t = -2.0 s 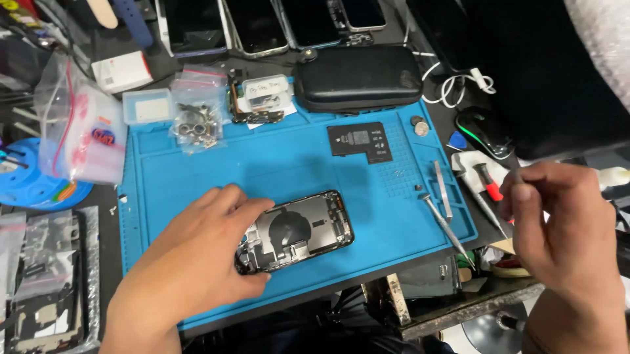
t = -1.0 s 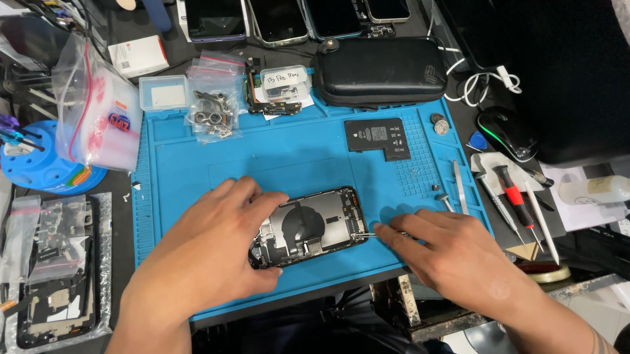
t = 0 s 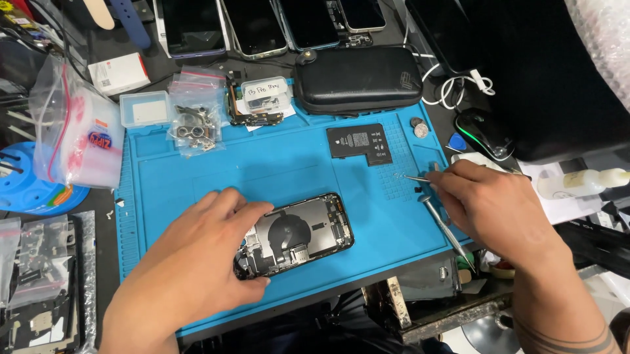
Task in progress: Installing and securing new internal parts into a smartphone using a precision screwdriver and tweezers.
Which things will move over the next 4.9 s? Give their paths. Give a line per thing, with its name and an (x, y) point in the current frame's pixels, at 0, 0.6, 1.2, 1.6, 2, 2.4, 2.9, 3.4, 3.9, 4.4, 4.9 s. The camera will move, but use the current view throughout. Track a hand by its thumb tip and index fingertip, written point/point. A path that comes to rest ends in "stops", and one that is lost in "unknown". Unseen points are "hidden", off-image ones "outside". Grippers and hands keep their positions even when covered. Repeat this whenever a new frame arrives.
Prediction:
silver precision screwdriver: (446, 230) (446, 230) (446, 230) (446, 230) (446, 230) (446, 230) (446, 230) (438, 225) (473, 200) (450, 207) (353, 219)
perforated silver tweezers: (422, 179) (476, 185) (468, 207) stops
small black rectangular phone module: (338, 227) (338, 227) (338, 227) (335, 228) (332, 230) (329, 231) (413, 168) (406, 164) stops
right hand: (439, 187)/(433, 175) (485, 207)/(485, 181) (418, 230)/(423, 217) (341, 241)/(333, 213) (337, 241)/(328, 222) (337, 246)/(333, 242) (423, 165)/(408, 146) (448, 237)/(448, 214) (493, 222)/(512, 141) (463, 237)/(479, 181) (369, 242)/(379, 215)

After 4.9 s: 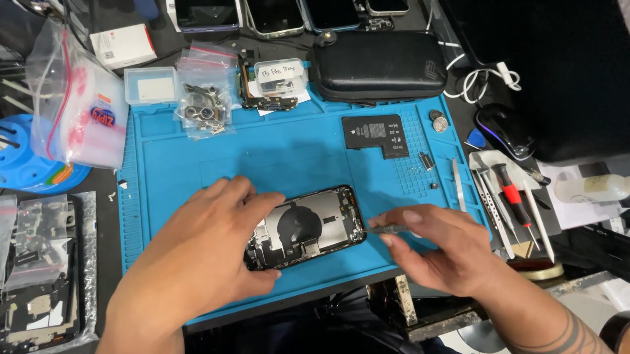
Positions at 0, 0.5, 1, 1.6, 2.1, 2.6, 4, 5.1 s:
silver precision screwdriver: (399, 229) (400, 230) (394, 243) (378, 237) (380, 212) (394, 215) (408, 207) (456, 220)
right hand: (388, 242)/(403, 216) (389, 245)/(404, 224) (387, 244)/(390, 236) (393, 241)/(384, 230) (393, 234)/(391, 220) (391, 239)/(389, 224) (404, 233)/(415, 210) (450, 233)/(424, 186)

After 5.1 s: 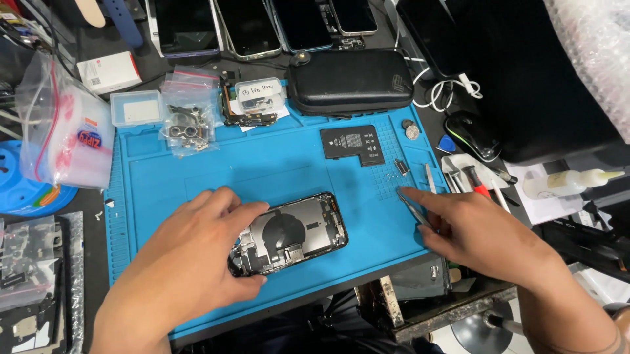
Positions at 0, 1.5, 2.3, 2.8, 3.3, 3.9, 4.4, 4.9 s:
silver precision screwdriver: (417, 212) (438, 213) (429, 228) (455, 206) (436, 202) stops
red and black screwdriver: (478, 187) (478, 187) (478, 187) (478, 187) (498, 182) (364, 210) (405, 196) (485, 186)
right hand: (426, 231)/(400, 189) (470, 233)/(451, 208) (438, 247)/(439, 242) (460, 225)/(461, 218) (496, 189)/(501, 174) (369, 227)/(382, 194) (408, 214)/(394, 163) (480, 196)/(487, 168)

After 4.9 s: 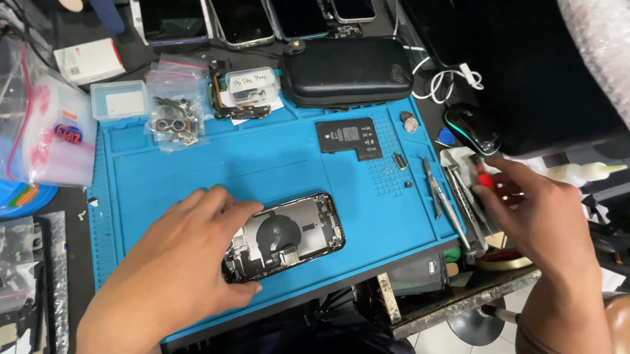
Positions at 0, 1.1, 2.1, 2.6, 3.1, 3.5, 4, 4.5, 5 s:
red and black screwdriver: (485, 181) hidden (464, 188) stops
flat slim metal tweezers: (431, 188) (453, 187) (348, 232) (346, 231) (347, 232) (347, 232) (349, 232) (369, 240) (366, 240)
left hand: (254, 295)/(255, 210) (254, 292)/(254, 212) (260, 290)/(247, 243) (265, 293)/(248, 244) (266, 293)/(249, 244) (266, 293)/(249, 243) (269, 294)/(251, 244) stops
right hand: (479, 191)/(487, 162) (443, 216)/(445, 214) (357, 258)/(348, 249) (351, 254)/(344, 245) (351, 256)/(345, 247) (354, 257)/(346, 248) (351, 255)/(346, 246) (358, 243)/(353, 236) (353, 243)/(346, 237)

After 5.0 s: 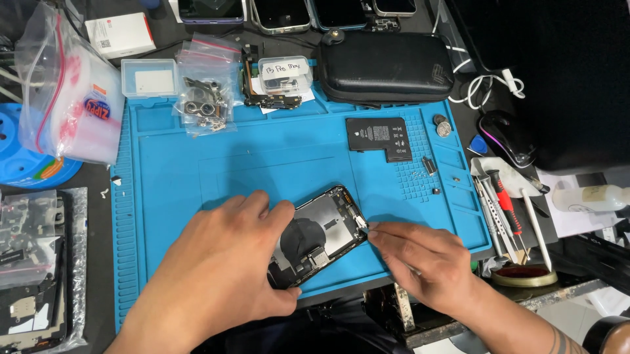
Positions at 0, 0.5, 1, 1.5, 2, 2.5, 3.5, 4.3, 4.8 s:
flat slim metal tweezers: (394, 246) (372, 231) (393, 240) (403, 220) (402, 239) (371, 227) (404, 241) (403, 217) (414, 228)
right hand: (378, 247)/(372, 240) (378, 252)/(365, 242) (381, 238)/(374, 233) (381, 227)/(377, 218) (383, 238)/(376, 232) (386, 239)/(369, 236) (386, 239)/(378, 233) (384, 224)/(377, 218) (389, 231)/(381, 225)

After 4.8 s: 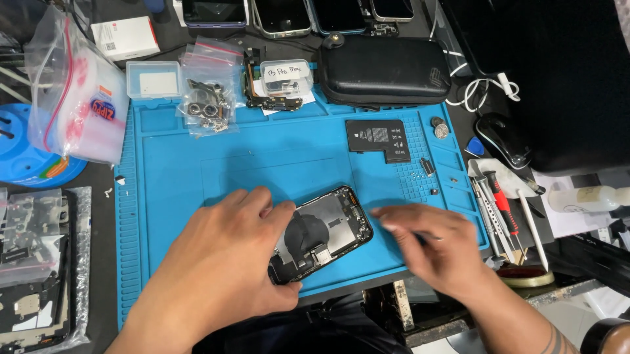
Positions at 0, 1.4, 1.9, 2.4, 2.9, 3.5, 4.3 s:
flat slim metal tweezers: (413, 228) (553, 209) (466, 256) (407, 261) (405, 259) (405, 259) (387, 248)
left hand: (290, 288)/(275, 230) (284, 282)/(295, 208) stops
right hand: (389, 231)/(381, 225) (542, 231)/(542, 212) (467, 265)/(459, 258) (402, 267)/(393, 260) (397, 264)/(393, 258) (398, 261)/(391, 257) (398, 269)/(387, 260)

